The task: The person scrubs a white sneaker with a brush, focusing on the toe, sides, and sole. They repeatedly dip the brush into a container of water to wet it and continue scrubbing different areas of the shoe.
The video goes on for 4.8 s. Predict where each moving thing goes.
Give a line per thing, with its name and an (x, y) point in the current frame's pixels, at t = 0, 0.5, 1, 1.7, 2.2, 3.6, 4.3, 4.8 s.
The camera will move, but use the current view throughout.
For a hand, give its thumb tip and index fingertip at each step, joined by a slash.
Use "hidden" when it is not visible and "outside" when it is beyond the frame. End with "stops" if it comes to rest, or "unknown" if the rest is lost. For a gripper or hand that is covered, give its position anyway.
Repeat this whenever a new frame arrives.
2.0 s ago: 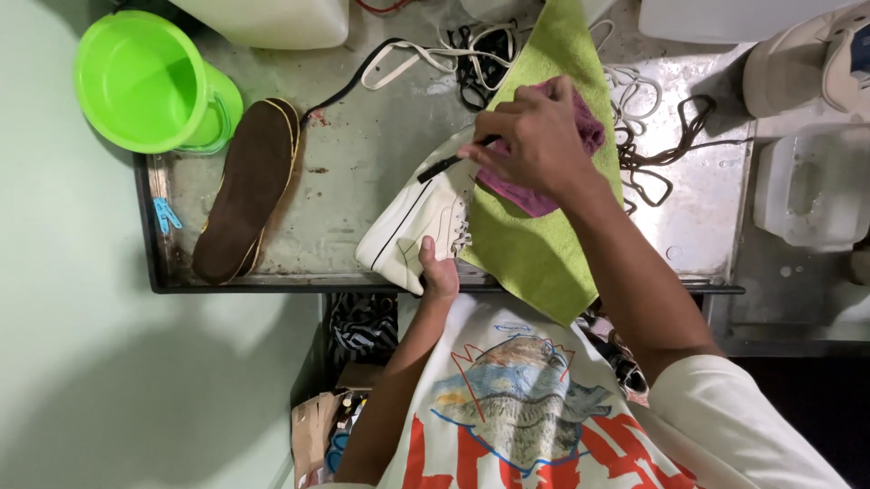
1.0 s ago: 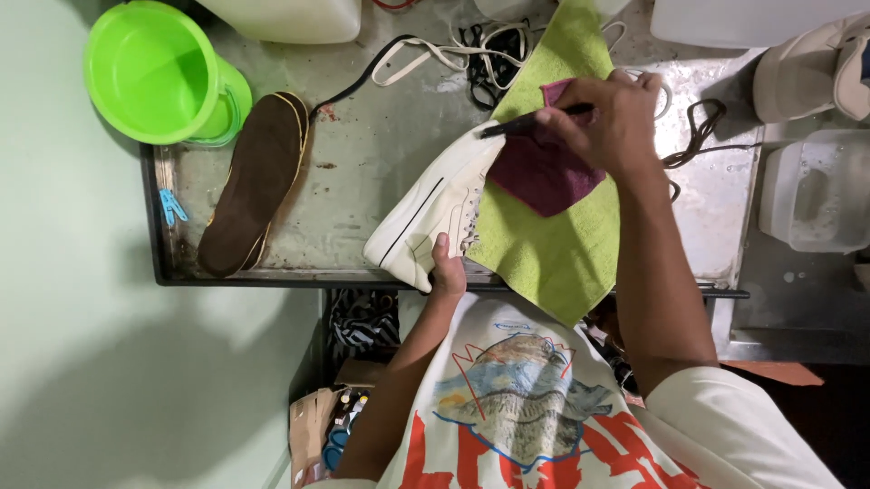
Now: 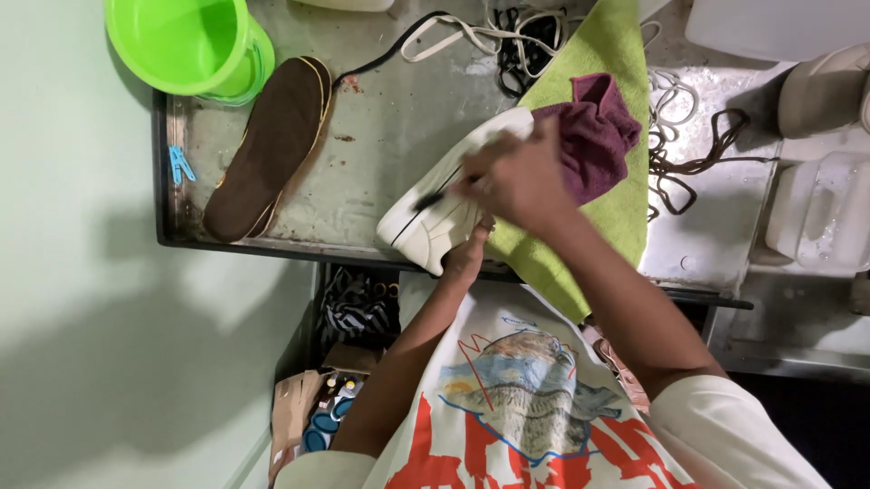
white sneaker: (446, 197) (450, 195) (448, 192) (452, 148) (461, 141) (450, 189) (437, 184) (435, 184)
small black brush: (457, 186) (453, 173) (462, 170) outside (840, 244) (570, 189) (555, 208) (542, 182)
left hand: (499, 225)/(479, 224) (511, 217)/(487, 202) (495, 231)/(480, 230) (407, 183)/(425, 156) (406, 155)/(440, 124) (347, 127)/(435, 159) (453, 146)/(458, 174) (459, 141)/(457, 176)
right hand: (463, 193)/(471, 180) (458, 178)/(474, 170) (470, 179)/(482, 172) outside (845, 267)/(853, 251) (597, 186)/(609, 184) (570, 206)/(576, 203) (559, 178)/(563, 175)

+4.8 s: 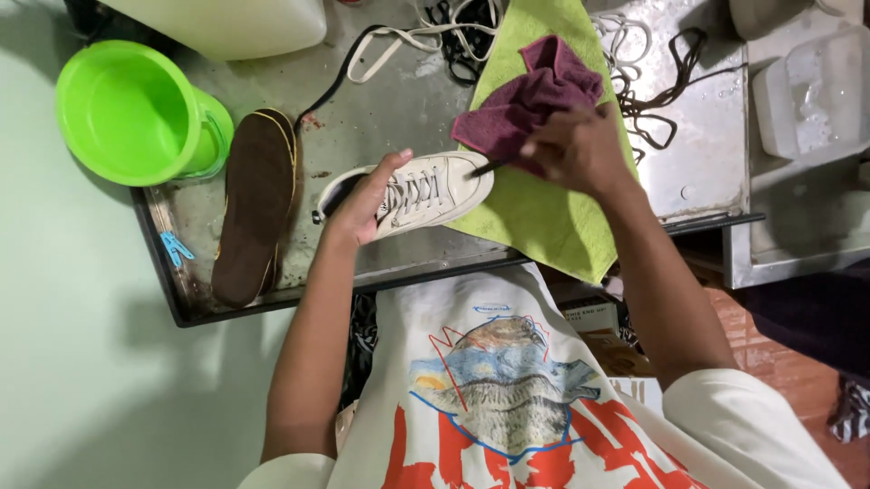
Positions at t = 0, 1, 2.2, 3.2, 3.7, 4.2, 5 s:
small black brush: (514, 159) (477, 188) (508, 172) (505, 195) (524, 191) (507, 203) (802, 122)
left hand: (419, 147)/(430, 180) (415, 142)/(432, 175) (397, 150)/(414, 173) (407, 143)/(428, 177) (407, 142)/(429, 176) (404, 144)/(424, 175) (401, 153)/(432, 174)
right hand: (530, 150)/(533, 146) (483, 186)/(486, 181) (526, 162)/(517, 164) (518, 189)/(516, 184) (538, 183)/(534, 183) (518, 198)/(519, 195) (830, 149)/(833, 122)

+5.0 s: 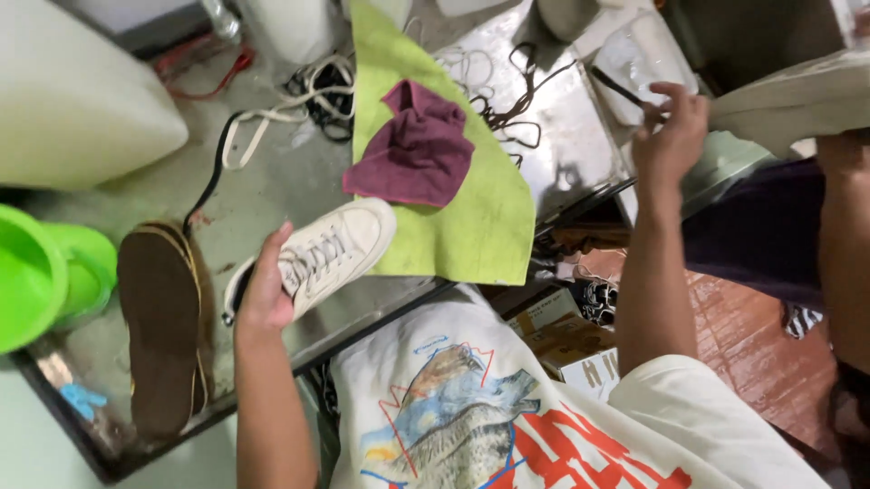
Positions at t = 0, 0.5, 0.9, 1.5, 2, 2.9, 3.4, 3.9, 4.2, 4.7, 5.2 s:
white sneaker: (319, 258) (322, 255) (337, 265) (344, 268) (342, 274) (343, 282) (336, 259) stops
small black brush: (631, 96) (663, 80) (417, 203) (371, 238) (379, 222) (408, 205) (424, 185) (393, 228) (411, 201) (397, 234) (397, 222)
left hand: (292, 226)/(333, 234) (286, 222)/(323, 229) (298, 262)/(322, 244) (337, 282)/(333, 277) (333, 288)/(336, 273) (343, 301)/(342, 284) (376, 287)/(376, 290) (406, 285)/(351, 258) (409, 279)/(351, 257) (412, 278)/(349, 249) (414, 281)/(346, 251)
right hand: (660, 112)/(652, 91) (672, 105)/(666, 85) (457, 219)/(433, 203) (400, 256)/(375, 239) (410, 242)/(388, 228) (432, 212)/(416, 202) (452, 191)/(440, 184) (393, 228)/(405, 226) (411, 192)/(428, 190) (392, 234)/(409, 224) (397, 224)/(415, 217)

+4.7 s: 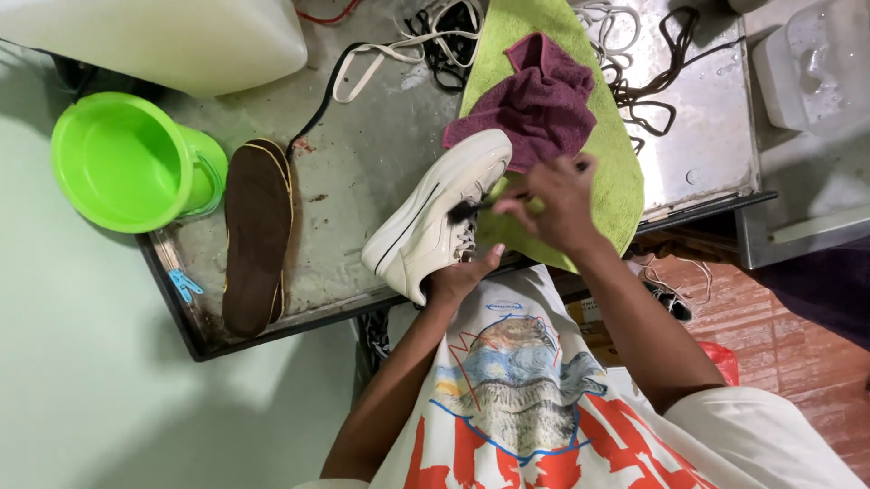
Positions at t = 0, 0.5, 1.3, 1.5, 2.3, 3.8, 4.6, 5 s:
small black brush: (498, 201) (499, 188) (528, 160) (508, 175) (470, 186) (533, 151) (467, 220) (472, 230)
left hand: (500, 249)/(441, 205) (498, 251)/(437, 206) (501, 258)/(434, 218) (498, 259)/(434, 220) (500, 251)/(447, 212) (505, 255)/(453, 212) (508, 252)/(471, 211) (498, 246)/(463, 208)
right hand: (493, 200)/(512, 193) (499, 191)/(519, 186) (538, 154)/(550, 157) (508, 169)/(525, 172) (477, 178)/(490, 184) (539, 139)/(552, 152) (467, 213)/(482, 216) (469, 222)/(486, 224)

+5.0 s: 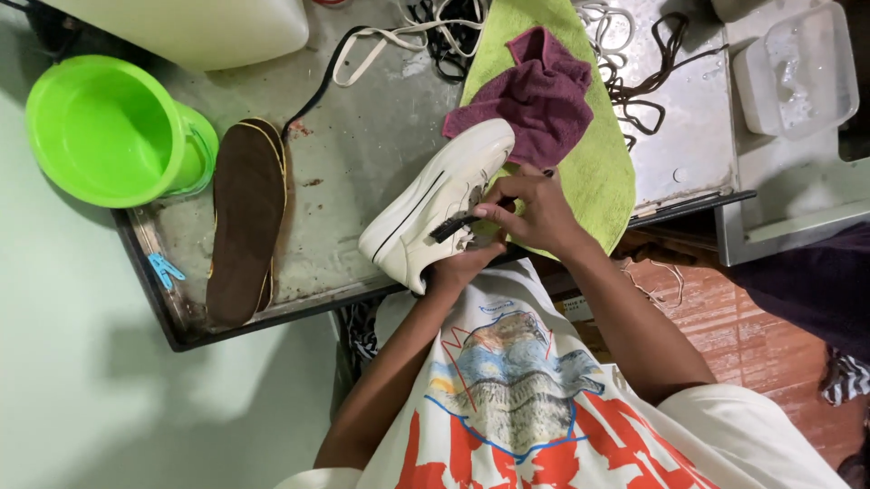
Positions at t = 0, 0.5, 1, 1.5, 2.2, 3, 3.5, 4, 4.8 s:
white sneaker: (432, 206) (434, 206) (432, 207) (425, 186) (422, 160) (440, 146) (450, 126) stops
small black brush: (474, 216) (516, 179) (495, 213) (543, 154) (708, 164) (822, 82) (497, 166) (493, 171) (480, 158)
left hand: (498, 234)/(464, 195) (496, 234)/(465, 200) (495, 232)/(466, 203) (484, 218)/(460, 194) (401, 188)/(403, 166) (397, 188)/(410, 162) (417, 142)/(430, 132) (400, 157)/(417, 144) (404, 150)/(425, 131)
right hand: (472, 208)/(488, 210) (517, 180)/(528, 177) (488, 209)/(497, 207) (549, 152)/(565, 154) (713, 197)/(719, 179) (837, 124)/(821, 89) (540, 201)/(511, 169) (537, 199)/(508, 197) (523, 194)/(490, 159)

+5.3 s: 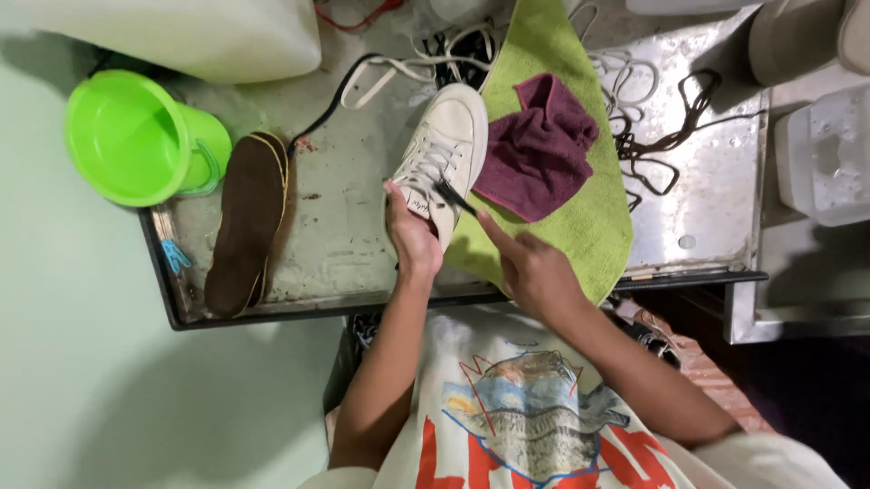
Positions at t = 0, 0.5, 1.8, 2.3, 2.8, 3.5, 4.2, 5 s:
white sneaker: (439, 164) (441, 169) (439, 168) (438, 170) (438, 169) (440, 180) (473, 201) (465, 206)
small black brush: (472, 211) (477, 211) (479, 200) (487, 184) (679, 234) (858, 181) (484, 241) (477, 208)
left hand: (386, 184)/(409, 162) (386, 186)/(415, 164) (386, 189)/(409, 171) (388, 181)/(414, 162) (388, 183)/(402, 161) (423, 201)/(421, 178) (434, 208)/(452, 229) (410, 185)/(448, 207)
right hand: (511, 251)/(479, 217) (515, 250)/(484, 217) (512, 247)/(484, 210) (517, 223)/(494, 186) (668, 248)/(658, 239) (867, 204)/(852, 200) (485, 248)/(502, 232) (485, 206)/(507, 195)

